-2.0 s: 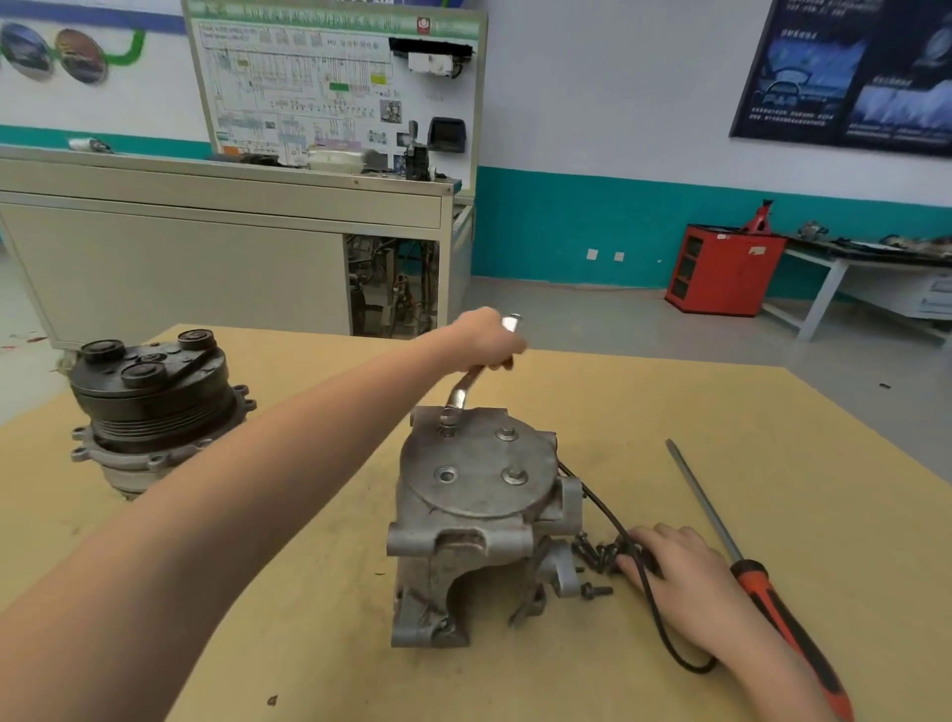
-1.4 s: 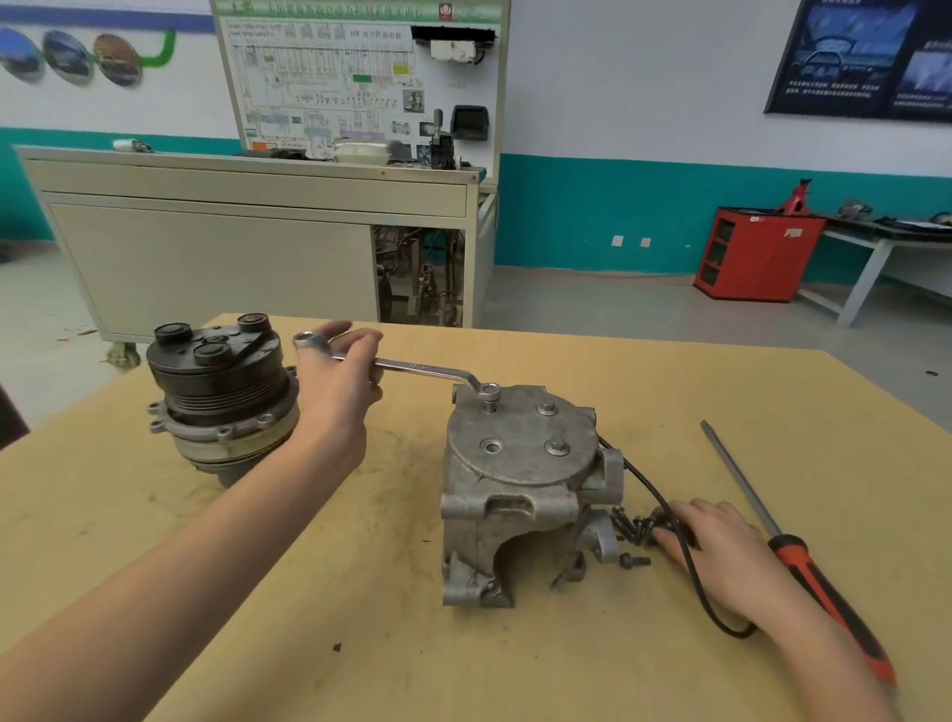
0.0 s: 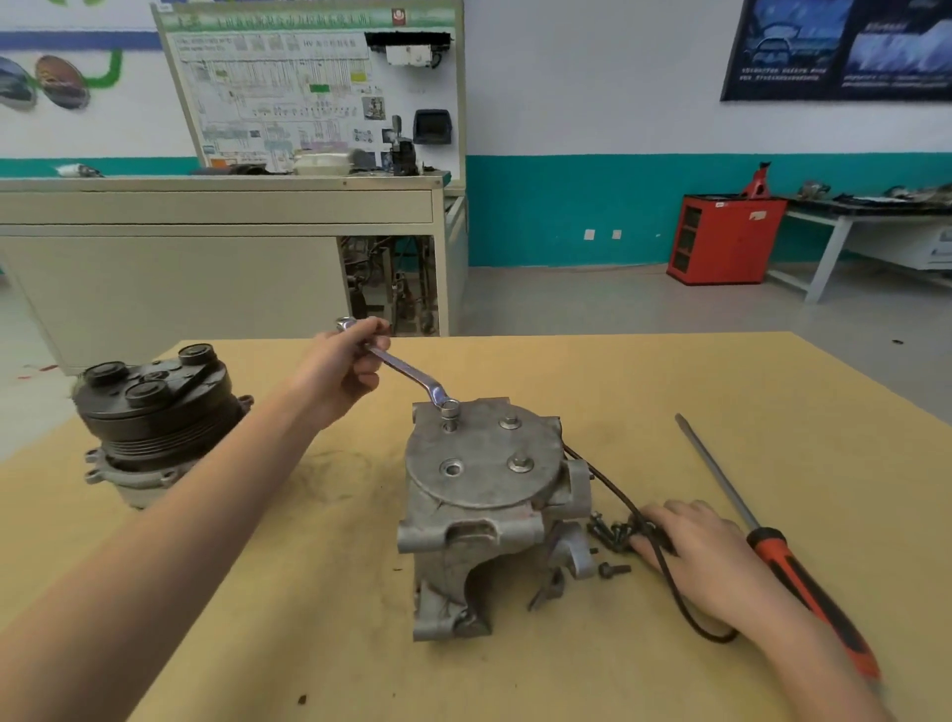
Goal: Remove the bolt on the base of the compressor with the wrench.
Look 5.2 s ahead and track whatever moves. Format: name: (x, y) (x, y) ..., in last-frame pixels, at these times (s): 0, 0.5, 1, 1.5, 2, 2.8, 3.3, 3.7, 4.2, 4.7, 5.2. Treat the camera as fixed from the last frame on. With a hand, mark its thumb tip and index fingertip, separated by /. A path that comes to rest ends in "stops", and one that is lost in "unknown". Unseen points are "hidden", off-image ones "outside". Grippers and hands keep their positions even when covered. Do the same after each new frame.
silver offset ring wrench: (396, 362) (337, 410) (329, 422) (330, 423) (303, 416) (374, 410) (387, 419) (395, 425) (400, 409) (403, 411) (485, 437)
long steel bolt: (449, 421) (450, 420) (450, 422) (456, 408) (452, 409) (615, 404) (665, 515) (658, 514) hidden hidden hidden
left hand: (381, 323)/(386, 328) (301, 391)/(307, 375) (301, 404)/(314, 388) (312, 406)/(325, 393) (273, 400)/(287, 385) (339, 394)/(358, 382) (351, 394)/(372, 387) (364, 400)/(384, 394) (360, 384)/(377, 372) (363, 383)/(382, 375) (488, 469)/(506, 473)
right hand: (623, 522)/(616, 496) (625, 521)/(621, 494) (492, 396)/(491, 370) (431, 414)/(444, 394) (436, 385)/(442, 378) (606, 376)/(610, 376) (655, 487)/(651, 486) (644, 487)/(637, 481) (630, 493)/(624, 480) (630, 468)/(621, 445) (550, 514)/(558, 418)

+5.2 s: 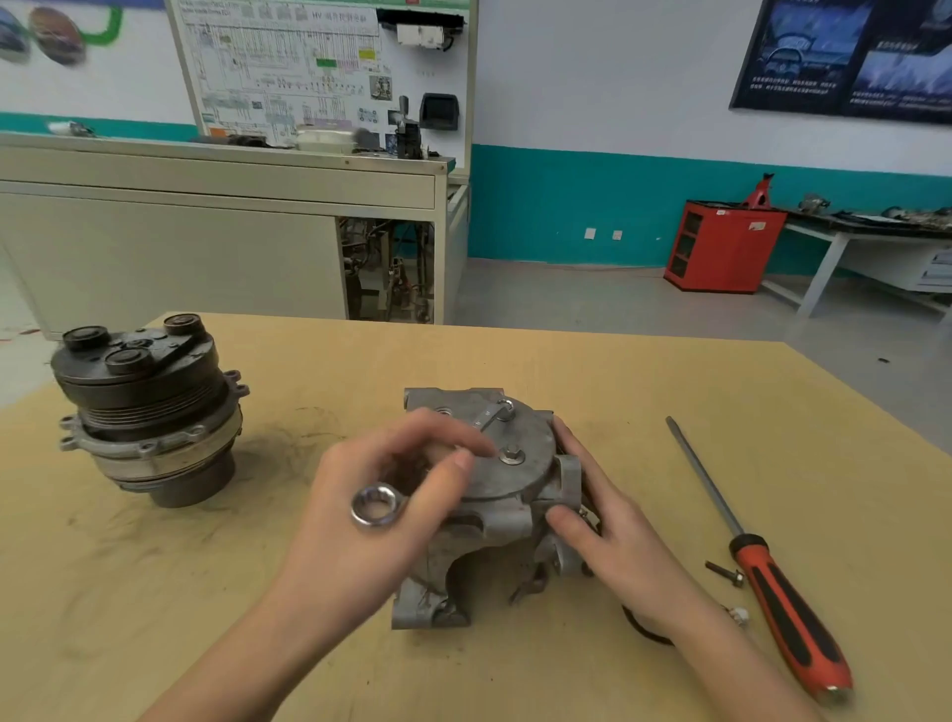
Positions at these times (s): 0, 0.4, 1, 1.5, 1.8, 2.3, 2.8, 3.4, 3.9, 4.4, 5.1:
silver offset ring wrench: (479, 426) (524, 512) (622, 426) (557, 361) (523, 359) (396, 354) (540, 491) (604, 386) (493, 352) (374, 400) (603, 459)
left hand: (481, 459)/(498, 464) (569, 514)/(580, 493) (389, 370)/(392, 351) (418, 423)/(412, 384) (425, 416)/(409, 382) (426, 420)/(412, 387) (424, 422)/(411, 392) (419, 420)/(408, 388) (417, 418)/(409, 385) (422, 411)/(416, 396) (409, 421)/(417, 392)
right hand: (538, 508)/(553, 411) (539, 579)/(556, 455) (654, 409)/(638, 419) (563, 331)/(567, 347) (515, 333)/(520, 350) (379, 346)/(415, 354) (489, 445)/(499, 456) (566, 392)/(567, 376) (478, 353)/(484, 361) (388, 391)/(388, 388) (565, 466)/(536, 411)

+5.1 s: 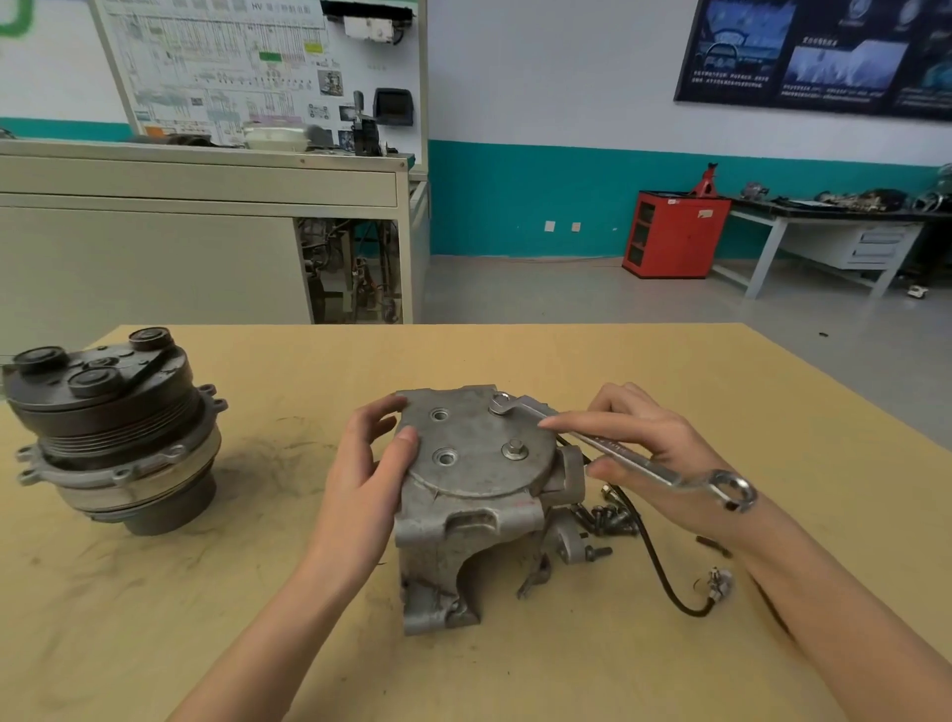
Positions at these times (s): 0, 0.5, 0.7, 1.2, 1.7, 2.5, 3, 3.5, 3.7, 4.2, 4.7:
silver offset ring wrench: (607, 447) (541, 357) (492, 350) (347, 386) (588, 474) (509, 345) (413, 364) (408, 499) (543, 473) (613, 395) (493, 345)
right hand: (571, 457)/(537, 404) (543, 346)/(528, 362) (472, 339)/(465, 350) (363, 386)/(347, 378) (579, 487)/(550, 464) (498, 323)/(499, 331) (344, 354)/(364, 379) (391, 478)/(432, 451) (537, 491)/(530, 461) (652, 381)/(616, 398) (477, 310)/(485, 322)

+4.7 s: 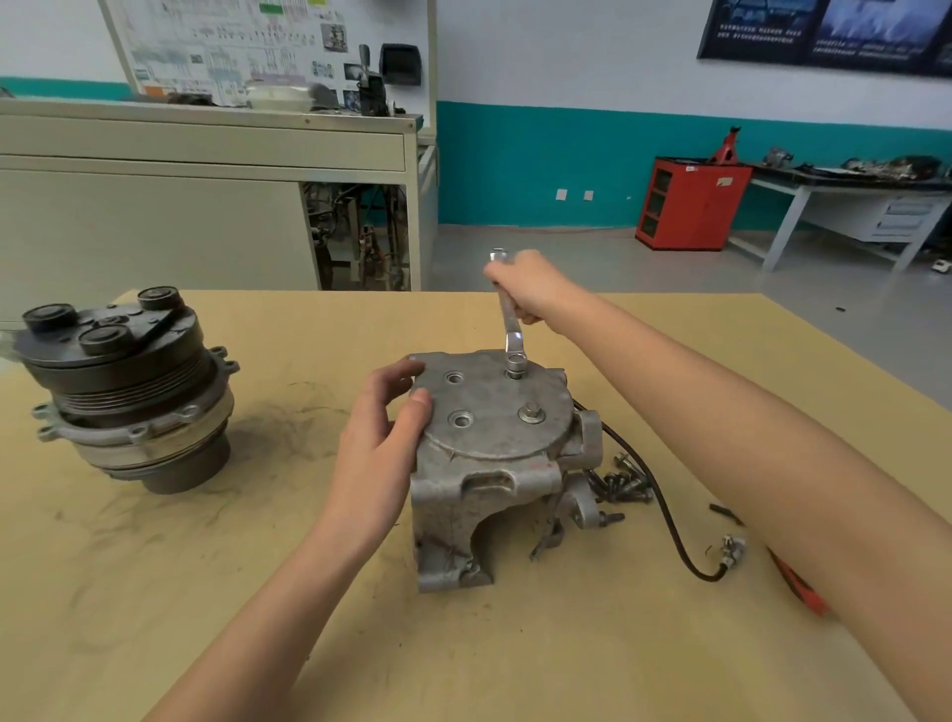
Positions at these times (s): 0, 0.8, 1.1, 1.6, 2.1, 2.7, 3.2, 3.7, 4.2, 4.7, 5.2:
silver offset ring wrench: (507, 310) (378, 459) (581, 430) (628, 345) (468, 313) (413, 481) (623, 341) (479, 307) (341, 431) (643, 382) (522, 308)
left hand: (420, 386)/(428, 358) (429, 411)/(440, 380) (418, 387)/(426, 358) (421, 385)/(431, 358) (418, 385)/(430, 357) (413, 403)/(419, 388) (415, 384)/(430, 356) (418, 385)/(429, 356) (413, 413)/(425, 401) (420, 388)/(434, 358) (426, 383)/(431, 356)
right hand: (491, 274)/(499, 285) (377, 427)/(415, 433) (580, 480)/(556, 440) (664, 313)/(648, 344) (415, 279)/(429, 310) (381, 466)/(416, 439) (665, 327)/(620, 327) (441, 285)/(445, 297) (347, 398)/(375, 407) (686, 386)/(654, 411) (503, 271)/(500, 293)

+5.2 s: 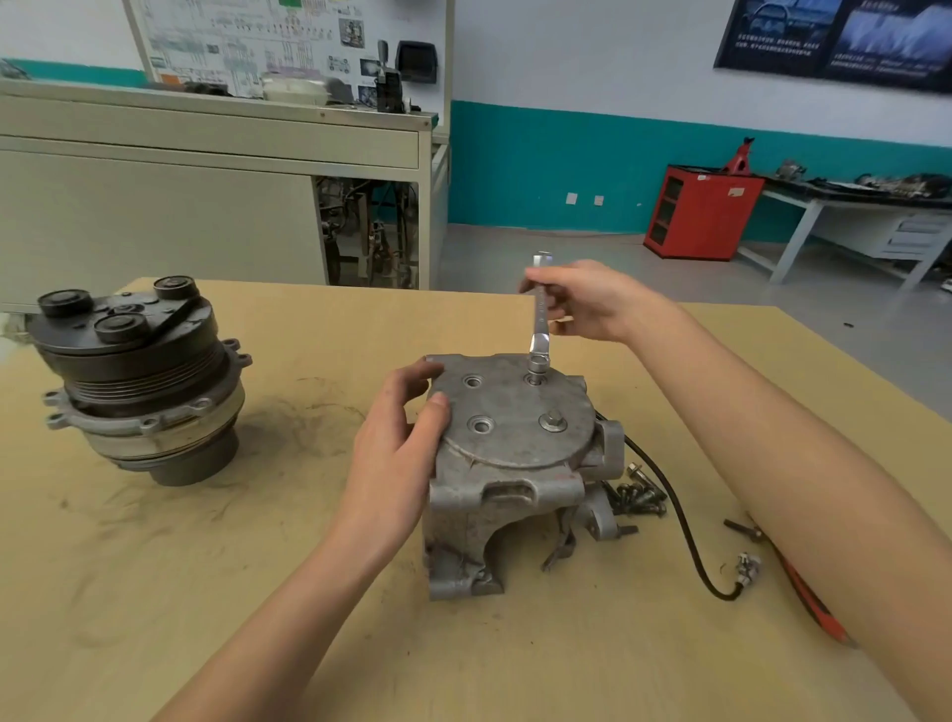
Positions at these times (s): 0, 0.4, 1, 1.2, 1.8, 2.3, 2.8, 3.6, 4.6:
silver offset ring wrench: (540, 313) (327, 332) (620, 437) (668, 372) (348, 306) (664, 412) (557, 315) (462, 492) (563, 332)
left hand: (444, 386)/(450, 359) (440, 393)/(447, 381) (433, 389)/(446, 360) (434, 387)/(448, 359) (443, 390)/(449, 367) (435, 393)/(449, 364) (435, 389)/(445, 358) (450, 395)/(448, 369) (434, 391)/(444, 361)
right hand: (522, 275)/(518, 296) (313, 336)/(340, 322) (612, 508)/(589, 479) (701, 363)/(677, 376) (347, 318)/(363, 329) (715, 427)/(663, 437) (557, 284)/(539, 295) (447, 453)/(483, 451) (515, 359)/(525, 349)

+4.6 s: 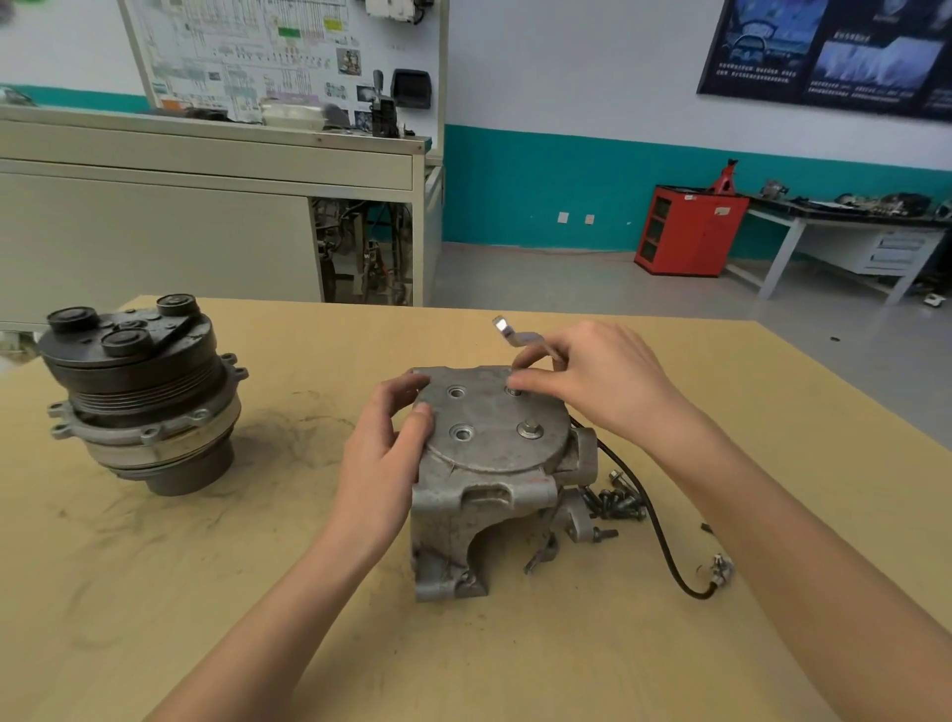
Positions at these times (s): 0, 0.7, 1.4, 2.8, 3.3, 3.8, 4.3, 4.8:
silver offset ring wrench: (541, 344) (549, 336) (693, 417) (665, 413) (671, 424) (673, 466) (629, 392) (489, 372)
long steel bolt: (515, 387) (514, 385) (651, 445) hidden hidden hidden hidden hidden
right hand: (497, 370)/(507, 360) (505, 363)/(513, 358) (641, 417)/(644, 414) (684, 394)/(682, 400) (686, 403)/(673, 414) (700, 448)/(652, 435) (647, 375)/(656, 375) (431, 328)/(443, 327)

